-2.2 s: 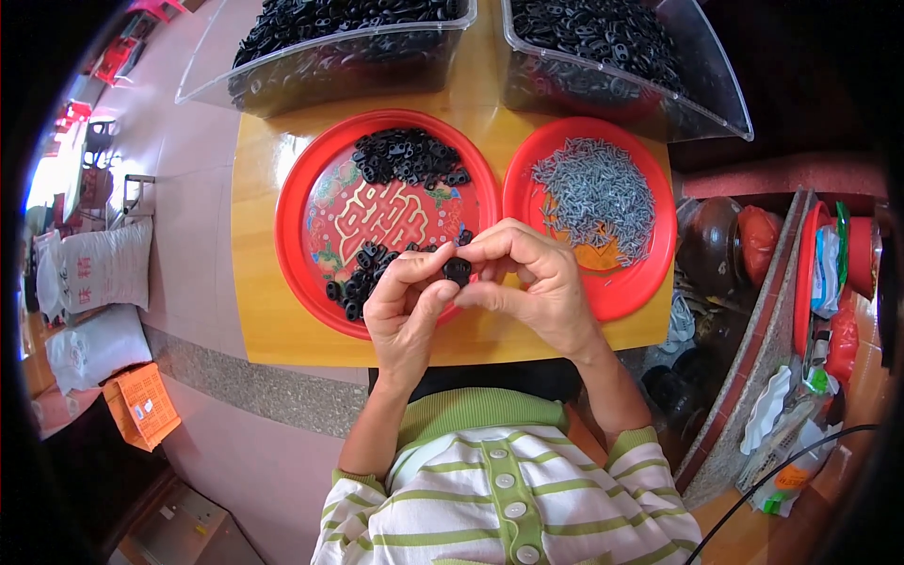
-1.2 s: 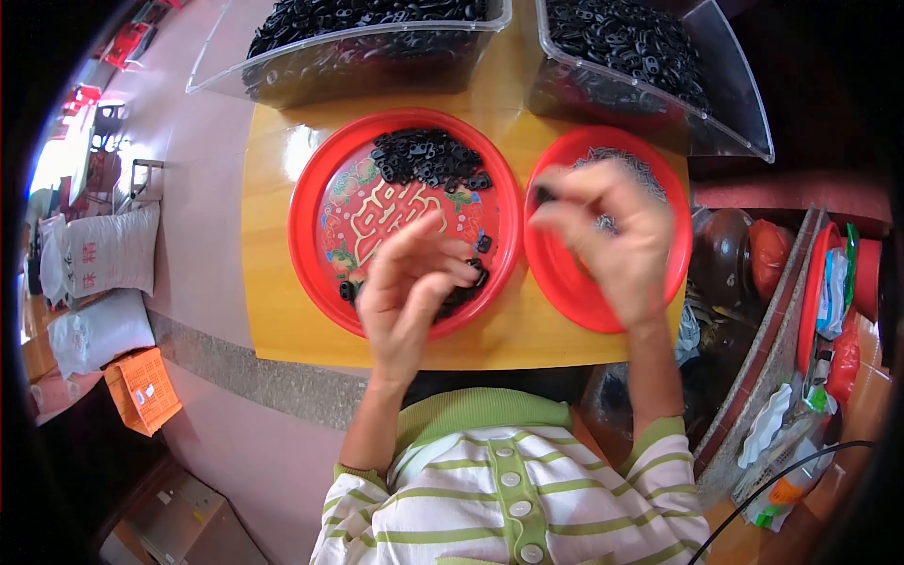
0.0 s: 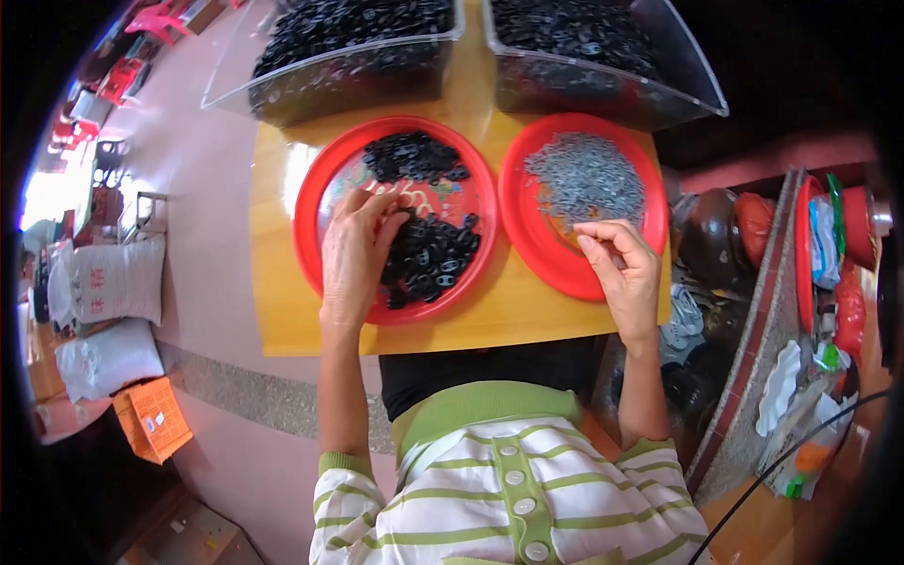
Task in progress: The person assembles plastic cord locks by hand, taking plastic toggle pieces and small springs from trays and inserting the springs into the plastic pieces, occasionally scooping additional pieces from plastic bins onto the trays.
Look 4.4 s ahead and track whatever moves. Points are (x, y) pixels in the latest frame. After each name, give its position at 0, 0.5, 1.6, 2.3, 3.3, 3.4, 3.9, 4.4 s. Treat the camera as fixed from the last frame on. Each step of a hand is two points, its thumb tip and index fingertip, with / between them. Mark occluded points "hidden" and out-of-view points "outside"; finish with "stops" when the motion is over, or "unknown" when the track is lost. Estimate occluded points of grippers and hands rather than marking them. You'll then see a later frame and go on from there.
black plastic toggle insert: hidden (408, 207) hidden hidden (502, 264) (486, 261) (449, 258) (448, 260)
small metal spring: hidden (540, 207) (559, 237) (556, 250) (528, 245) (516, 249) (459, 252) (456, 257)
left hand: (399, 215)/(394, 202) (408, 217)/(401, 212) (528, 258)/(529, 248) (542, 260)/(540, 256) (499, 273)/(504, 242) (481, 267)/(479, 230) (440, 262)/(445, 251) (440, 266)/(448, 257)
right hand: (585, 241)/(584, 228) (553, 218)/(559, 215) (567, 239)/(561, 234) (572, 251)/(578, 242) (537, 254)/(541, 244) (530, 254)/(532, 244) (476, 251)/(474, 244) (473, 256)/(468, 250)

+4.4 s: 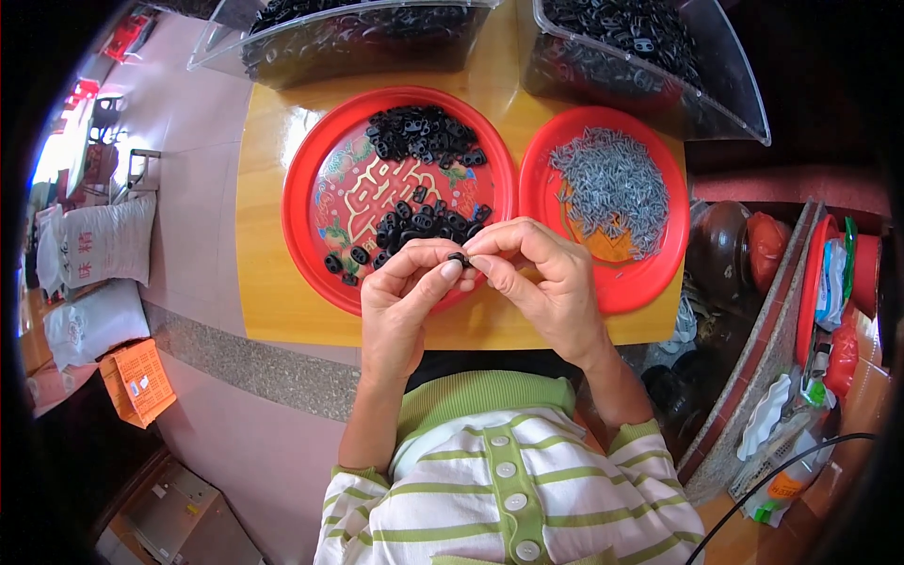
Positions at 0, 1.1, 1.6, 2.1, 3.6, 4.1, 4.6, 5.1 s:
black plastic toggle insert: (458, 260) (466, 266) (448, 286) (435, 271) (425, 242) (448, 245) (435, 248) (440, 245)
black plastic cord lock shell: hidden hidden (426, 215) (437, 221) (449, 231) (469, 225) (456, 238) (454, 240)
left hand: (449, 266)/(458, 256) (459, 278)/(462, 256) (441, 288)/(446, 273) (427, 276)/(432, 262) (419, 252)/(419, 233) (437, 252)/(441, 234) (426, 251)/(429, 246) (434, 254)/(437, 244)
right hand: (487, 260)/(482, 253) (476, 273)/(479, 268) (445, 223)/(446, 201) (446, 232)/(442, 217) (458, 240)/(449, 216) (482, 237)/(475, 208) (473, 249)/(462, 218) (468, 249)/(458, 222)

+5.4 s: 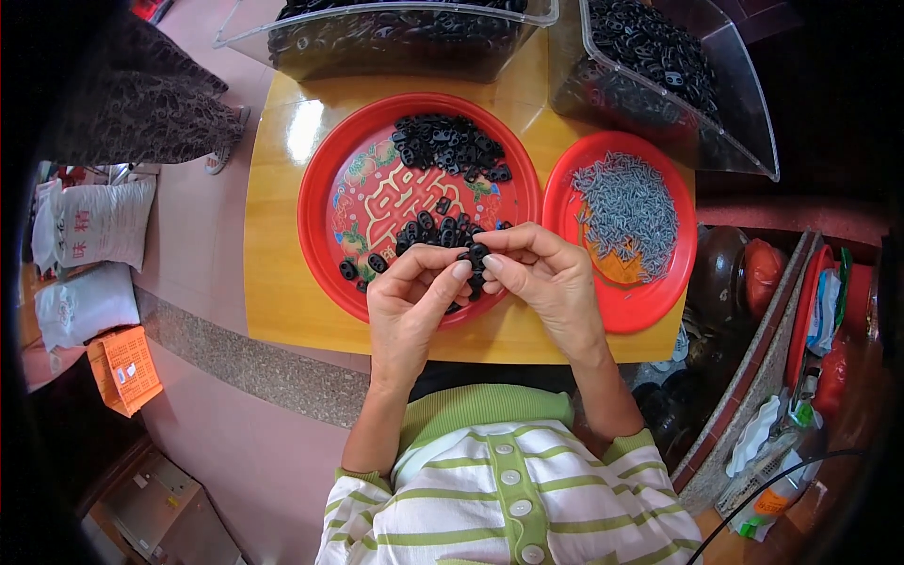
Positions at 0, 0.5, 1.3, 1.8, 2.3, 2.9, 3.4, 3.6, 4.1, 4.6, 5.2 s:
black plastic cord lock shell: (479, 253) (469, 257) (478, 244) (497, 285) (504, 318) (605, 141) hidden hidden hidden hidden hidden
black plastic toggle insert: hidden hidden hidden hidden hidden hidden (436, 204) (446, 205) (487, 254) (495, 309) (501, 285)
left hand: (460, 266)/(463, 253) (459, 266)/(463, 254) (453, 245)/(459, 250) (490, 302)/(490, 256) (501, 333)/(495, 299) (456, 223)/(442, 188) (433, 213)/(425, 199) (439, 208)/(435, 195) (483, 263)/(475, 241) (496, 315)/(490, 303) (495, 293)/(509, 276)
right hand: (494, 264)/(483, 236) (488, 267)/(474, 243) (488, 269)/(498, 224) (503, 311)/(513, 278) (506, 338)/(514, 310) (615, 164)/(618, 139) (621, 219)/(625, 214) (592, 277)/(601, 276) (588, 274)/(593, 271) (590, 289)/(592, 278) (580, 291)/(583, 281)

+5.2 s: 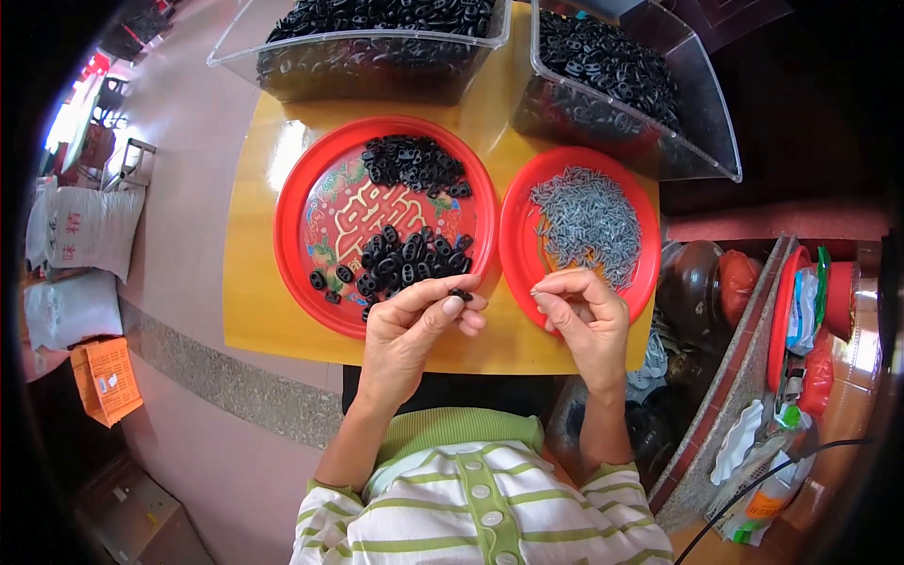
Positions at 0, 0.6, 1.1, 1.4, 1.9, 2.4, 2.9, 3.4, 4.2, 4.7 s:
black plastic toggle insert: (460, 294) (444, 288) (442, 292) (441, 294) (438, 305) (432, 292) (413, 284) (431, 259) (439, 265) hidden
small metal spring: (533, 292) (455, 282) (450, 287) hidden hidden hidden hidden hidden hidden hidden
black plastic cord lock shell: hidden hidden hidden hidden hidden (390, 228) (419, 225) (450, 242) (450, 259) (436, 260)
left hand: (454, 301)/(469, 285) (436, 293)/(448, 280) (434, 295)/(447, 286) (436, 300)/(447, 292) (433, 308)/(444, 300) (430, 297)/(441, 288) (407, 288)/(418, 277) (425, 263)/(434, 255) (432, 275)/(442, 254) (420, 270)/(437, 257)
right hand: (540, 300)/(543, 290) (472, 284)/(466, 274) (464, 290)/(461, 284) (463, 301)/(459, 294) (458, 308)/(452, 300) (408, 228)/(393, 220) (427, 226)/(427, 220) (473, 249)/(464, 231) (472, 267)/(461, 248) (452, 279)/(447, 249)

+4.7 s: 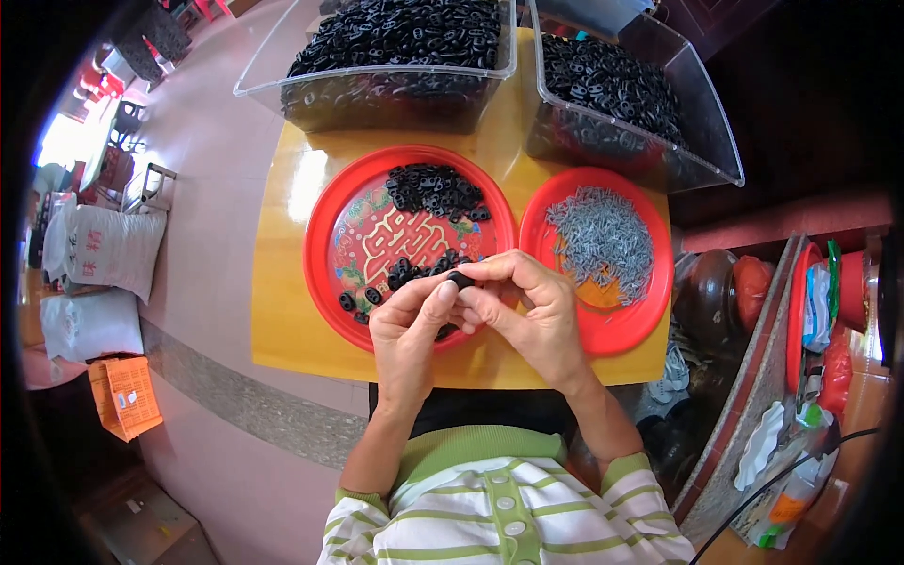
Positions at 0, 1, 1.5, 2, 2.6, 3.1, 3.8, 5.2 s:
black plastic cord lock shell: (459, 278) (475, 290) (466, 290) (483, 323) (563, 211) hidden hidden hidden
left hand: (444, 288)/(459, 276) (461, 305)/(460, 276) (455, 304)/(451, 276) (480, 335)/(470, 313) (364, 314)/(364, 271) (271, 362)/(263, 346) (300, 350)/(293, 331) (452, 34)/(439, 9)
right hand: (474, 295)/(469, 268) (477, 317)/(478, 278) (472, 312)/(475, 279) (485, 340)/(487, 308) (567, 227)/(576, 207) (655, 177)/(656, 157) (487, 361)/(489, 352) (477, 356)/(486, 354)

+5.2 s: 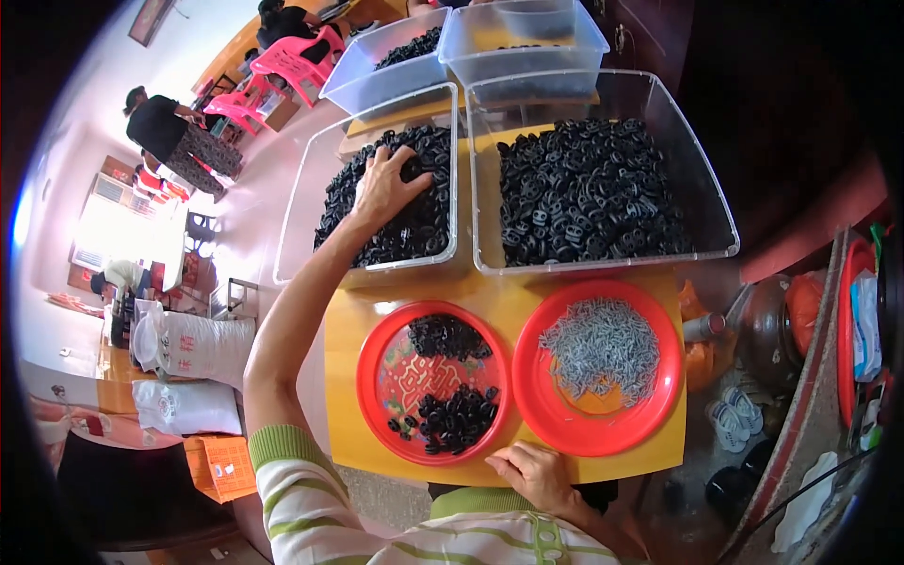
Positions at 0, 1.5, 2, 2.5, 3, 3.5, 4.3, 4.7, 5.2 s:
handful of black plastic pieces: (407, 167) (405, 404) (412, 404) (410, 400) (414, 411) (399, 411) stops
left hand: (431, 178)/(414, 154) (432, 400)/(423, 386) (442, 412)/(430, 389) (422, 409)/(423, 394) (434, 404)/(434, 388) (408, 396)/(413, 380) (425, 370)/(425, 354) (370, 324)/(367, 311) (434, 249)/(431, 169)
right hand: (493, 463)/(502, 460) (500, 454)/(508, 452) (498, 459)/(505, 456) (472, 400)/(470, 389) (474, 380)/(467, 369) (452, 378)/(448, 373) (478, 378)/(477, 375) (487, 430)/(491, 419) (484, 460)/(492, 438)

